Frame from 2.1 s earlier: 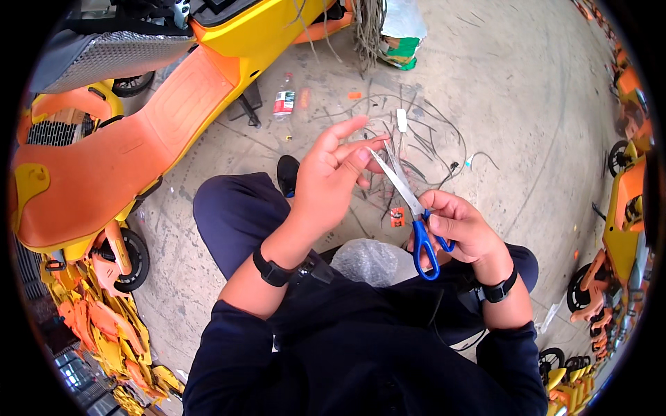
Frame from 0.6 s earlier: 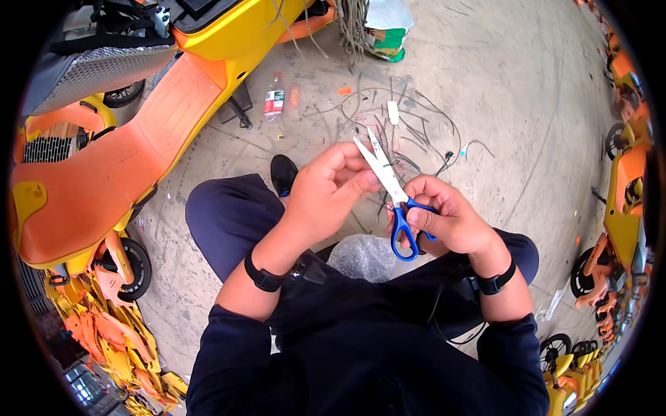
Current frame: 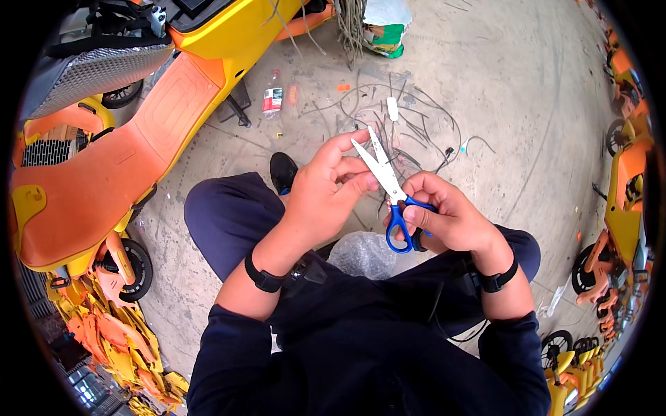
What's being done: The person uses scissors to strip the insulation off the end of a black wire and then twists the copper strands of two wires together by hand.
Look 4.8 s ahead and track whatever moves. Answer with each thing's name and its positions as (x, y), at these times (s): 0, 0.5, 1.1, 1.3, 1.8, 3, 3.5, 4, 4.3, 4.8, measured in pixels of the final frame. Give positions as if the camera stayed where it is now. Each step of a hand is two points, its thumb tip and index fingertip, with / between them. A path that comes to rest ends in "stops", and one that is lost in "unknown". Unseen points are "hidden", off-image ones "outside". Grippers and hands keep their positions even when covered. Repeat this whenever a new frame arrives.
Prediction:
blue-handled scissors: (396, 197) (396, 199) (397, 206) (396, 209) (397, 213) (416, 205) (404, 217) stops
short black wire: (386, 163) (385, 169) (384, 175) (384, 179) (386, 184) (387, 192) (394, 189) (390, 189) (390, 193) (390, 196)
left hand: (372, 178)/(365, 138) (375, 183)/(377, 173) (374, 186)/(376, 182) (375, 189)/(377, 186) (377, 195)/(379, 192) (373, 192)/(379, 186) (378, 198)/(380, 191) (374, 202)/(378, 193) stops
right hand: (407, 211)/(401, 201) (407, 212)/(401, 204) (402, 223)/(387, 220) (403, 227)/(384, 223) (403, 232)/(381, 228) (426, 236)/(394, 217) (417, 251)/(379, 232) (410, 246)/(376, 232) stops

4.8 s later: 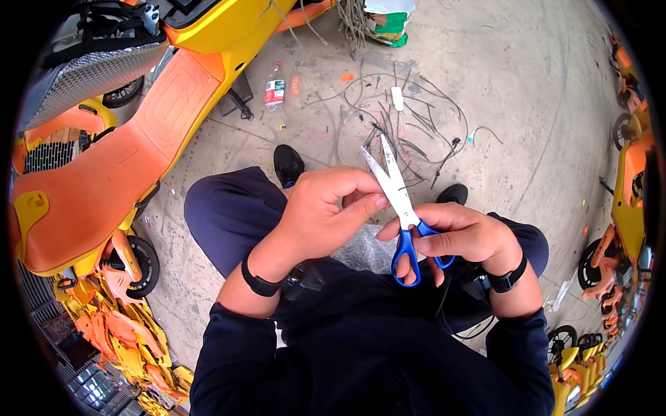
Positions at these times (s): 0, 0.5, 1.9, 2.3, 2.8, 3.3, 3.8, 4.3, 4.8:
blue-handled scissors: (408, 217) (416, 208) (409, 219) (411, 214) (408, 217) (421, 208) (391, 167) (395, 165) (394, 182)
short black wire: (394, 191) (392, 194) (393, 182) (395, 182) (398, 195) (405, 198) (380, 154) (381, 155) (387, 184)
left hand: (378, 200)/(382, 192) (376, 198)/(383, 190) (376, 195)/(383, 187) (378, 196)/(382, 189) (385, 203)/(389, 196) (398, 200)/(405, 195) (372, 154)/(378, 163) (373, 161)/(376, 168) (375, 184)/(372, 178)
right hand: (417, 244)/(380, 231) (427, 233)/(393, 226) (423, 239)/(378, 236) (427, 239)/(385, 228) (429, 250)/(383, 228) (409, 245)/(397, 220) (423, 195)/(417, 157) (411, 179)/(409, 146) (412, 203)/(406, 166)

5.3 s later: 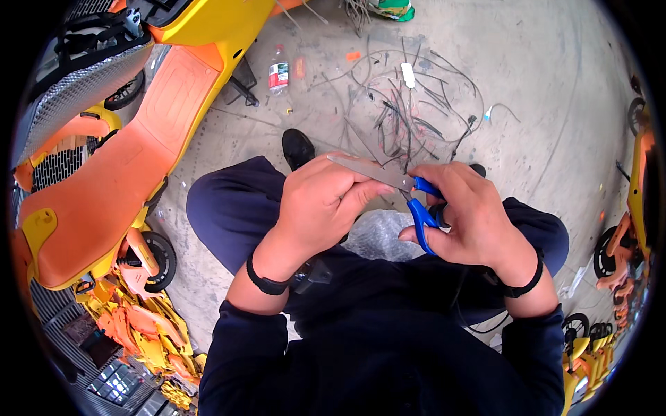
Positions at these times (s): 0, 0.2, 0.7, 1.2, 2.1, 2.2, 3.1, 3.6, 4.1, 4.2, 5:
blue-handled scissors: (407, 187) (408, 186) (411, 188) (408, 188) (409, 186) (409, 188) (412, 192) (407, 192) (409, 205) (409, 205) (415, 209)
short black wire: (389, 164) (390, 166) (393, 169) (390, 168) (394, 169) (394, 170) (394, 175) (386, 173) (384, 182) (385, 181) (386, 186)
left hand: (381, 188)/(379, 182) (383, 188)/(378, 180) (377, 190)/(383, 179) (378, 192)/(377, 182) (383, 196)/(383, 191) (385, 197)/(385, 190) (381, 197)/(378, 188) (372, 196)/(373, 191) (365, 196)/(373, 187) (365, 195)/(375, 184) (385, 194)/(381, 192)
right hand: (411, 228)/(422, 174) (413, 233)/(423, 179) (417, 229)/(421, 174) (418, 225)/(422, 175) (413, 230)/(426, 168) (414, 232)/(426, 168) (417, 234)/(425, 173) (419, 231)/(422, 171) (410, 263)/(411, 211) (413, 265)/(408, 217) (413, 257)/(419, 195)

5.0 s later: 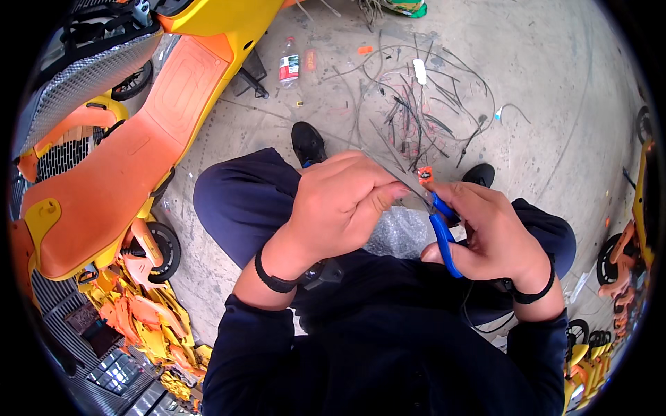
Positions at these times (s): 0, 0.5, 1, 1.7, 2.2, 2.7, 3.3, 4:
blue-handled scissors: (430, 206) (431, 201) (430, 204) (455, 210) (466, 125) (442, 139) (437, 142) (437, 142)
short black wire: (401, 182) (402, 182) (402, 179) (398, 170) (400, 162) (354, 142) (383, 124) (416, 200)
left hand: (399, 190)/(396, 188) (399, 190)/(395, 192) (394, 190)/(396, 193) (394, 185)/(401, 178) (380, 170)/(390, 158) (350, 157)/(356, 152) (371, 148)/(378, 137) (405, 208)/(413, 185)
right hand: (425, 255)/(433, 193) (431, 238)/(439, 181) (429, 263)/(428, 204) (471, 273)/(446, 213) (455, 130)/(469, 119) (440, 148)/(452, 143) (429, 107)/(433, 105) (443, 195)/(446, 193)

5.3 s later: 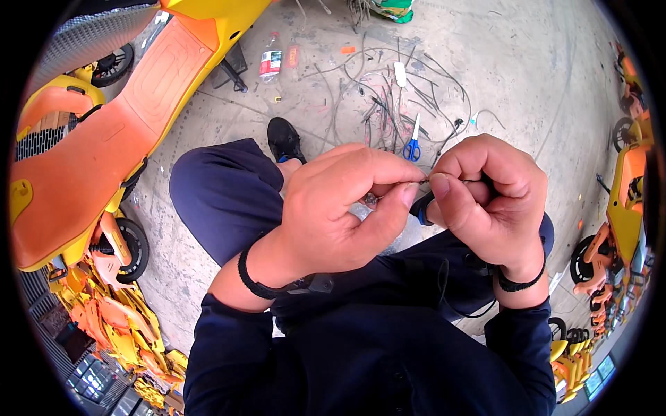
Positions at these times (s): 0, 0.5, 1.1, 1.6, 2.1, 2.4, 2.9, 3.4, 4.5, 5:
short black wire: (414, 183) (416, 184) (417, 185) (418, 187) (422, 180) (422, 172) (419, 160) (419, 155) (408, 126) (417, 149)
second black wire: (458, 181) (460, 182) (462, 184) (462, 184) (431, 177) (429, 171) (433, 169) (426, 167) (419, 149) (431, 171)
left hand: (405, 189)/(410, 177) (399, 188)/(411, 175) (407, 189)/(413, 177) (405, 192)/(410, 184) (412, 190)/(412, 185) (407, 185)/(410, 181) (401, 175)/(405, 167) (403, 173)/(412, 162) (403, 168)/(416, 148) (389, 157)/(401, 133)
right hand: (435, 186)/(440, 179) (438, 188)/(443, 182) (438, 190)/(443, 183) (438, 190)/(443, 183) (437, 174)/(440, 176) (435, 169)/(439, 166) (434, 174)/(435, 154) (431, 172)/(435, 154) (421, 167)/(393, 152) (430, 189)/(419, 175)

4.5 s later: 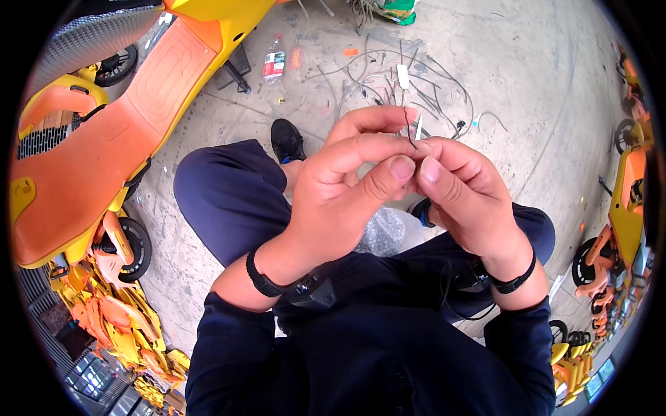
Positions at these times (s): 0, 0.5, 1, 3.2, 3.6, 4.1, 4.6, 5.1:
short black wire: (408, 128) (417, 151) (415, 186) (415, 175) (417, 186) (412, 176) (415, 189) (417, 185)
second black wire: (419, 151) (431, 172) (428, 194) hidden hidden hidden hidden hidden
left hand: (403, 170)/(416, 150) (389, 159)/(401, 135) (399, 190)/(407, 173) (389, 182)/(409, 170) (397, 183)/(411, 168) (387, 183)/(406, 175) (398, 190)/(407, 179) (391, 186)/(407, 176)
right hand: (421, 169)/(394, 154) (430, 190)/(419, 176) (433, 200)/(415, 199) (420, 208)/(421, 186) (426, 207)/(423, 189) (422, 206)/(420, 190) (429, 211)/(422, 200) (425, 208)/(423, 194)

